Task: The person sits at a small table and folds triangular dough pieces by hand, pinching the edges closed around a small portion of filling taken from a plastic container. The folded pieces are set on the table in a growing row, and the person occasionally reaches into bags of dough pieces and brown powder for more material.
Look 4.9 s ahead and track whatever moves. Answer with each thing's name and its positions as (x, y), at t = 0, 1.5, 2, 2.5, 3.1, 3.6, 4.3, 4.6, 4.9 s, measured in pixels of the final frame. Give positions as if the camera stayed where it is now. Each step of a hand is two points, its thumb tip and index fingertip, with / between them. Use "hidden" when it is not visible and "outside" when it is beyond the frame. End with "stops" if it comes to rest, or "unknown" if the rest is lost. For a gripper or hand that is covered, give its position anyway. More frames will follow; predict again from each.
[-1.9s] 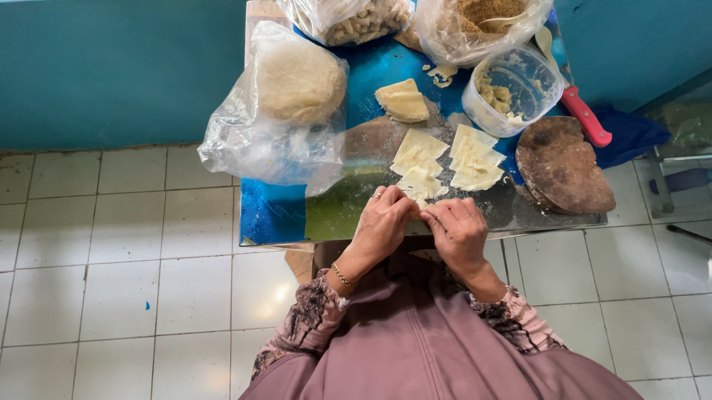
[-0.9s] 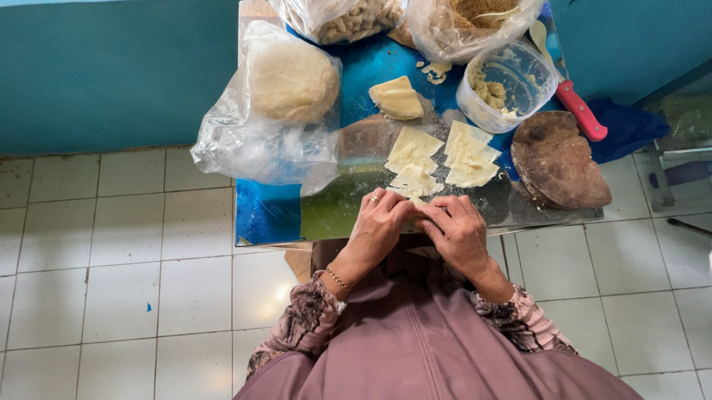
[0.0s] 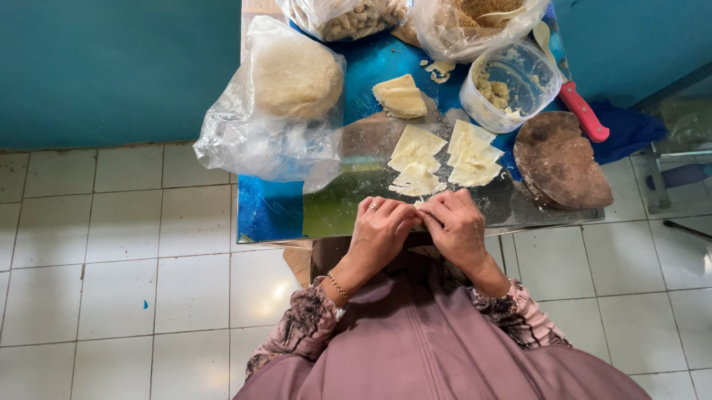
small white plastic spoon: (503, 14) (503, 14) (496, 9) (490, 4) (518, 1) (445, 165) (434, 172) (428, 175) (435, 171)
small rolled dough wrapper: (418, 207) (412, 65) hidden hidden hidden hidden hidden hidden hidden
left hand: (411, 216)/(412, 213) (396, 181)/(395, 174) (398, 187)/(392, 179) (410, 185)/(412, 164) (414, 164)/(420, 157) (403, 176)/(411, 167) (405, 193)/(417, 178) (393, 187)/(392, 178) (401, 180)/(398, 179)
right hand: (419, 212)/(420, 207) (427, 71)/(423, 50) outside outside/(512, 6) outside/(533, 1) (459, 157)/(456, 157) (453, 170)/(444, 161) (455, 183)/(438, 165) (453, 170)/(448, 159)

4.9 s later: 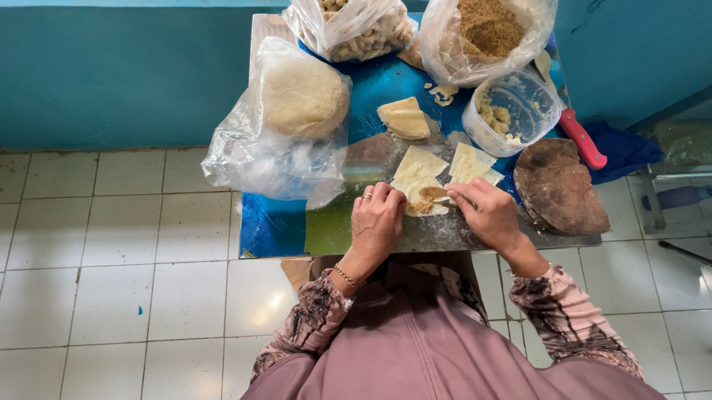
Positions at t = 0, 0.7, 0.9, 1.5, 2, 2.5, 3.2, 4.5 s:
small white plastic spoon: (437, 194) (492, 43) stops
left hand: (403, 203)/(401, 202) (417, 208)/(415, 199) (416, 208)/(413, 207) (413, 217)/(414, 212) (413, 202)/(409, 200) (417, 204)/(416, 202) (413, 229)/(416, 227) (408, 225)/(415, 218)
right hand: (455, 194)/(451, 184) (478, 104)/(490, 95) (438, 214)/(446, 207) (421, 220)/(424, 210) (423, 206)/(422, 200) (427, 208)/(427, 201) (427, 226)/(431, 222) (508, 149)/(511, 139)

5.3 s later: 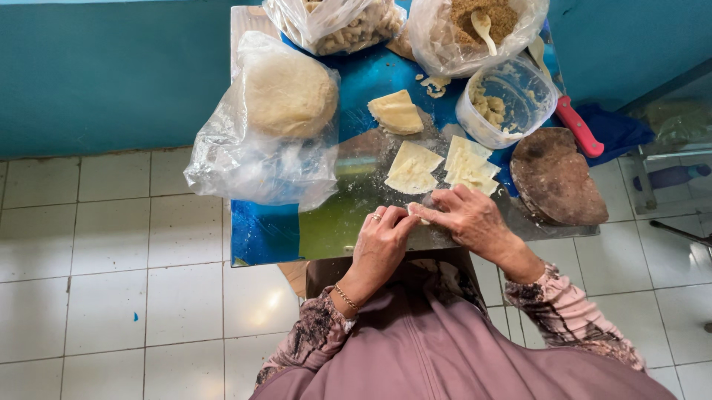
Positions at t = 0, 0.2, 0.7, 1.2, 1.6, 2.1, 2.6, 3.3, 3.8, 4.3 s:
triangular dough wrapper: (421, 217) (421, 213) (420, 208) (413, 199) (405, 135) hidden hidden hidden hidden hidden
triangular dough wrapper: (409, 178) (409, 178) (409, 178) (409, 178) (409, 178) (409, 178) (421, 176) (419, 225) (416, 222) (413, 221)
left hand: (405, 229)/(415, 218) (408, 225)/(415, 220) (409, 217)/(410, 211) (407, 203)/(402, 200) (396, 198)/(385, 180) (388, 187)/(378, 182) (419, 185)/(411, 181) (402, 234)/(400, 230) (393, 238)/(398, 232) (389, 238)/(395, 229)
right hand: (443, 214)/(416, 203) (440, 218)/(426, 203) (424, 216)/(424, 202) (413, 209)/(417, 194) (409, 142)/(404, 128) (408, 139)/(423, 134) (427, 183)/(436, 179) (439, 220)/(434, 209) (455, 219)/(424, 202) (490, 33)/(503, 33)

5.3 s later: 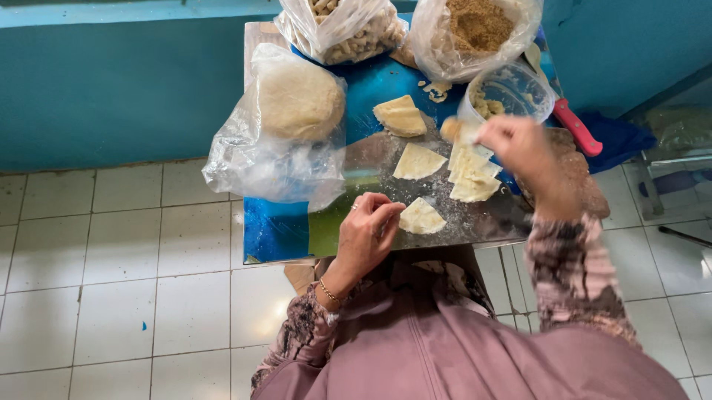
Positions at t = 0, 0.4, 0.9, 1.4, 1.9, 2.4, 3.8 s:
small white plastic spoon: (462, 131) (438, 216) (438, 215) (478, 116) (489, 35) stops
left hand: (396, 218)/(401, 208) (414, 235)/(428, 217) (414, 237)/(426, 217) (406, 232)/(412, 212) (391, 221)/(388, 213) (405, 225)/(400, 222) (413, 209)/(413, 203)
right hand: (485, 132)/(480, 136) (453, 215)/(454, 213) (453, 213)/(455, 208) (502, 118)/(499, 114) (472, 81)/(476, 73) (440, 229)/(447, 222) (427, 222)/(426, 214)

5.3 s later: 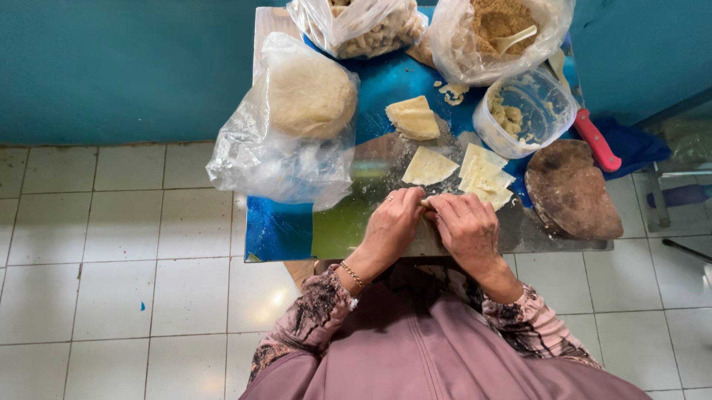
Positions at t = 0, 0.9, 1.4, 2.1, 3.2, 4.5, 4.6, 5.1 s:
small white plastic spoon: (515, 39) (515, 39) (515, 39) (515, 39) (515, 39) (448, 191) (442, 205) (438, 207)
triangular dough wrapper: (427, 167) (429, 167) (428, 185) (421, 209) (418, 208) (425, 210) stops
left hand: (419, 210)/(421, 197) (405, 181)/(402, 174) (413, 188)/(408, 183) (396, 224)/(399, 217) (389, 227)/(394, 219) (402, 225)/(413, 207) (407, 230)/(421, 210) (412, 231)/(425, 211)
right hand: (434, 212)/(431, 200) (444, 164)/(455, 157) (447, 185)/(451, 178) (517, 157)/(528, 149) (505, 156)/(509, 147) (474, 176)/(467, 175) (466, 193)/(460, 189) (456, 203)/(456, 197)

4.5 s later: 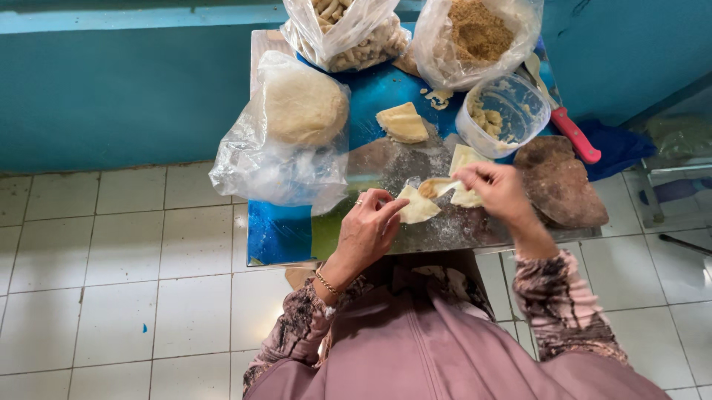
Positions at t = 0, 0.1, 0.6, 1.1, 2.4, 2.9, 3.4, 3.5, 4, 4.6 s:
small white plastic spoon: (438, 187) (433, 200) (428, 201) (491, 94) (491, 45) stops
triangular dough wrapper: (417, 206) (419, 209) (420, 208) (412, 202) (416, 204) (415, 202) (412, 201) stops
left hand: (396, 219)/(405, 200) (401, 224)/(413, 203) (406, 225)/(417, 205) (399, 223)/(403, 209) (407, 225)/(409, 212) (404, 223)/(405, 212) (398, 215)/(399, 211) (397, 213)/(398, 208) (403, 202)/(402, 197) (403, 199)/(401, 198)
right hand: (462, 171)/(455, 171) (455, 187)/(449, 184) (446, 196)/(445, 190) (525, 87)/(516, 88) (428, 221)/(432, 208) (432, 211)/(440, 206) (418, 221)/(425, 200) (416, 220)/(422, 201) (413, 203)/(415, 195) (413, 200)/(418, 194)

